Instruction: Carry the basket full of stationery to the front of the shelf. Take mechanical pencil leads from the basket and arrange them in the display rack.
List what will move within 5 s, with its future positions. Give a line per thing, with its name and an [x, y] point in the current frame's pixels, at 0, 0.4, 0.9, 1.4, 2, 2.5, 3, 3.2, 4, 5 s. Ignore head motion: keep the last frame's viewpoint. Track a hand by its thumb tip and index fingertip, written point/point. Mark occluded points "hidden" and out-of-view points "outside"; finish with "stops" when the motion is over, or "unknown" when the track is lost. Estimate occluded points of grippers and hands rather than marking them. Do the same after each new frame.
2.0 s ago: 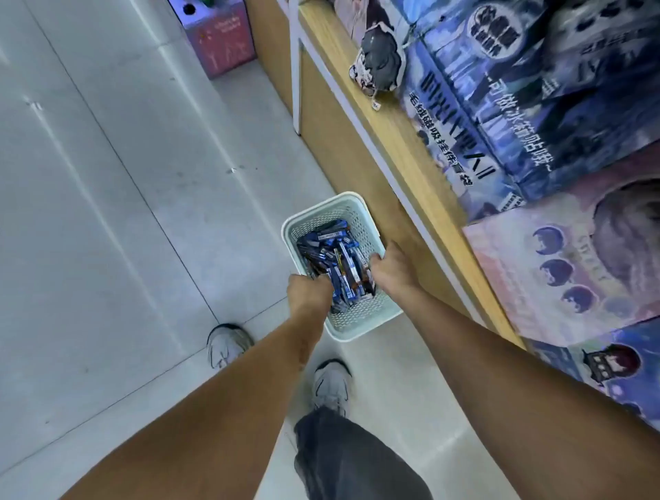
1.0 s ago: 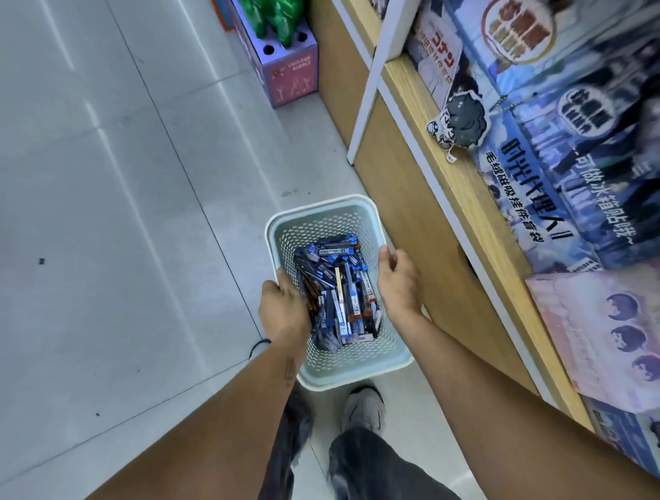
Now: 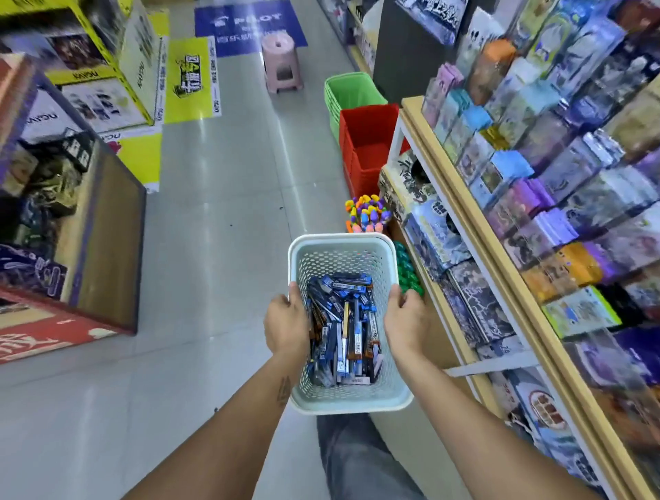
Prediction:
pale green plastic basket: [346, 324] [298, 187] [257, 69] [260, 1] outside outside outside outside [334, 41] [331, 51]
left hand: [289, 282]/[297, 310] [252, 152]/[257, 173] [223, 33]/[228, 53] outside outside outside outside outside [334, 28]/[330, 34] [332, 41]/[332, 43]
right hand: [399, 283]/[394, 309] [340, 152]/[337, 171] [291, 41]/[288, 56] outside/[286, 0] outside outside outside outside [348, 37]/[346, 44] [339, 52]/[343, 56]

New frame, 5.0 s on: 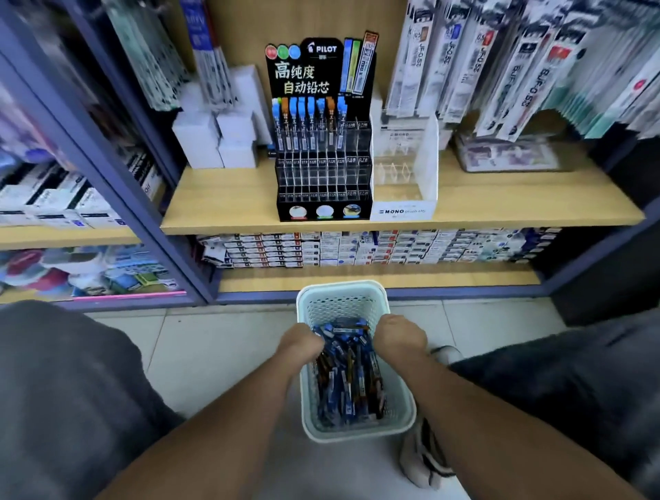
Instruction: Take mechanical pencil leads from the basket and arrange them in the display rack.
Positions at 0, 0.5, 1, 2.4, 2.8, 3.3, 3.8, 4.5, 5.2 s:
pale green plastic basket: [353, 361] [364, 358] [349, 315] stops
bunch of pencil lead cases: hidden hidden hidden hidden hidden hidden hidden [338, 330] [339, 313]
left hand: [311, 345]/[311, 348] [321, 334]/[324, 330] [331, 338]/[333, 324] [336, 362]/[335, 363] [350, 390]/[339, 378] [350, 383]/[348, 371] [353, 367]/[349, 346] [354, 351]/[348, 335] [356, 318]/[346, 302]
right hand: [389, 334]/[392, 325] [376, 331]/[373, 320] [354, 345]/[352, 323] [354, 366]/[357, 362] [353, 372]/[355, 367] [346, 369]/[349, 366] [336, 348]/[345, 347] [352, 335]/[345, 335] [357, 313]/[332, 324]

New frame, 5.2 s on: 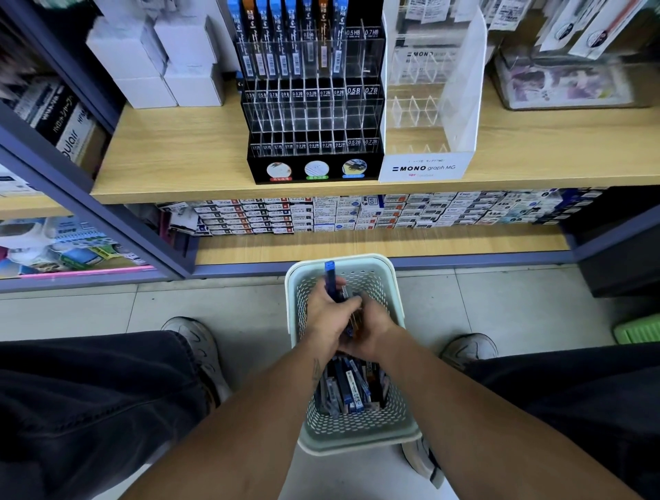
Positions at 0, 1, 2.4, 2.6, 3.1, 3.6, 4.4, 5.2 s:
bunch of pencil lead cases: [338, 295] [344, 291] [304, 43] [307, 45] [317, 65] [350, 59] [338, 44] [339, 47]
orange-capped lead case: hidden hidden [333, 28] [340, 29] outside [441, 22] outside [399, 20]
dark lead case with orange cap: hidden hidden hidden outside [336, 38] [370, 36] [356, 20] [358, 21]
left hand: [358, 302]/[347, 283] [364, 285]/[365, 282] [342, 10]/[354, 19] [338, 11]/[355, 23] [346, 44]/[345, 58] [377, 40]/[348, 47] [367, 25]/[355, 41] [365, 26]/[357, 41]
right hand: [360, 294]/[329, 306] [354, 264]/[329, 279] outside/[318, 7] outside/[326, 17] [391, 3]/outside [464, 29]/[470, 4] outside [399, 15]/outside

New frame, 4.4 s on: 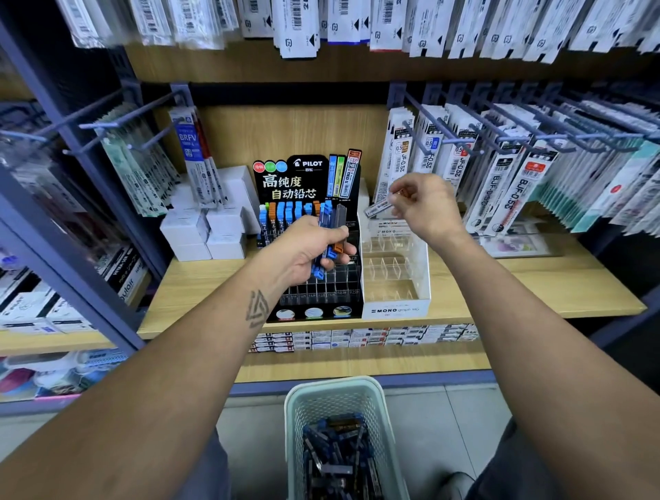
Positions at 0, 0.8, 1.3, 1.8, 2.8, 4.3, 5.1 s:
bunch of pencil lead cases: [327, 239] [328, 240] [327, 242] [327, 240] [327, 233] [322, 244] [289, 231]
orange-capped lead case: [381, 207] [367, 219] [367, 216] hidden hidden hidden hidden
dark lead case with orange cap: [338, 227] [339, 227] [340, 229] [343, 230] [359, 226] [363, 209] hidden
blue-capped lead case: hidden hidden hidden hidden hidden [339, 233] [316, 238]
left hand: [344, 233]/[338, 235] [343, 232]/[340, 235] [345, 234]/[342, 238] [352, 236]/[354, 240] [346, 225]/[345, 227] [347, 225]/[345, 232] [315, 223]/[309, 222]
right hand: [398, 199]/[391, 193] [367, 216]/[358, 208] [367, 215]/[363, 202] [346, 209]/[347, 211] [363, 229]/[367, 218] [353, 198]/[353, 206] [333, 245]/[325, 227]

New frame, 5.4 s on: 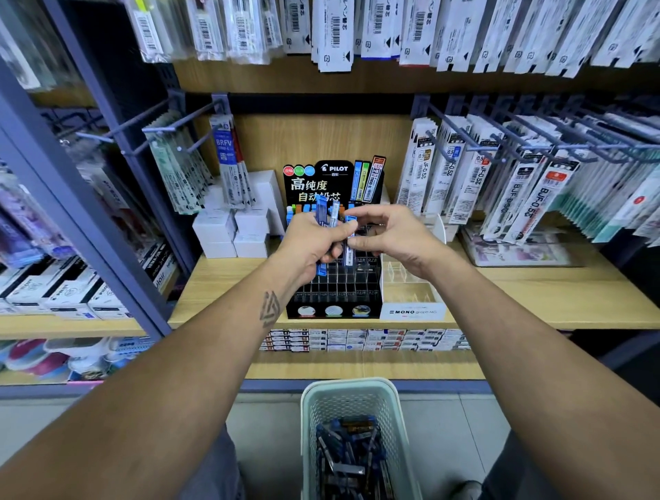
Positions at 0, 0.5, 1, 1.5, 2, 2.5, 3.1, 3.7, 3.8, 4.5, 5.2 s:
bunch of pencil lead cases: [325, 234] [320, 227] [323, 229] [318, 233] [319, 232] [320, 234] [325, 243] [329, 250] [328, 253] [301, 235] [304, 238]
blue-capped lead case: [350, 245] [380, 200] [376, 205] [364, 207] [363, 206] [361, 226] stops
blue-capped lead case: hidden hidden hidden hidden hidden hidden [339, 227] [356, 226] [356, 221] [342, 225] [339, 234]
left hand: [354, 226]/[344, 229] [332, 208]/[342, 221] [331, 216]/[334, 222] [331, 217]/[329, 218] [332, 215]/[329, 216] [336, 214]/[332, 217] [342, 224]/[346, 227] [353, 222]/[360, 236] [352, 225]/[357, 242] [328, 236]/[322, 228] [330, 237]/[324, 235]
right hand: [351, 245]/[345, 216] [385, 193]/[387, 179] [380, 196]/[376, 186] [369, 198]/[363, 189] [366, 196]/[360, 187] [361, 216]/[358, 207] [375, 212]/[368, 207] [361, 211]/[360, 208] [360, 212]/[360, 205] [354, 248]/[347, 230] [338, 237]/[337, 215]

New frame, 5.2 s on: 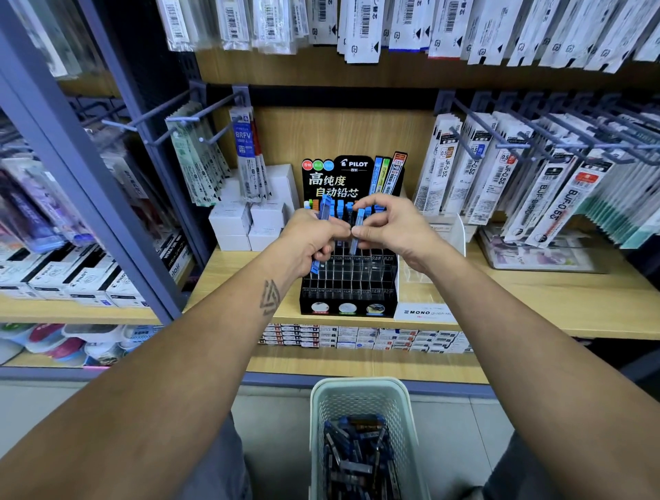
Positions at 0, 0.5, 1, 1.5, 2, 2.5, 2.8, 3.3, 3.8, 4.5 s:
bunch of pencil lead cases: [321, 234] [324, 243] [335, 244] [324, 239] [312, 231] [310, 228] [308, 228] [310, 228] [316, 212] [328, 206]
blue-capped lead case: [357, 231] [361, 228] [368, 234] [363, 223] [365, 216] [352, 204] [349, 206] [349, 218] hidden hidden
blue-capped lead case: hidden hidden hidden hidden hidden hidden hidden [312, 248] [328, 230] [370, 207]
left hand: [347, 234]/[341, 232] [355, 253]/[352, 243] [359, 248]/[366, 244] [349, 233]/[348, 231] [329, 226]/[337, 226] [328, 223]/[334, 223] [326, 221]/[333, 222] [324, 214]/[335, 222] [325, 191]/[333, 203] [339, 205]/[344, 216]
right hand: [355, 233]/[355, 212] [368, 222]/[360, 209] [368, 224]/[368, 214] [369, 210]/[368, 204] [368, 206]/[367, 201] [356, 191]/[354, 186] [352, 192]/[350, 187] [352, 201]/[350, 193] [325, 236]/[341, 217] [384, 206]/[380, 194]

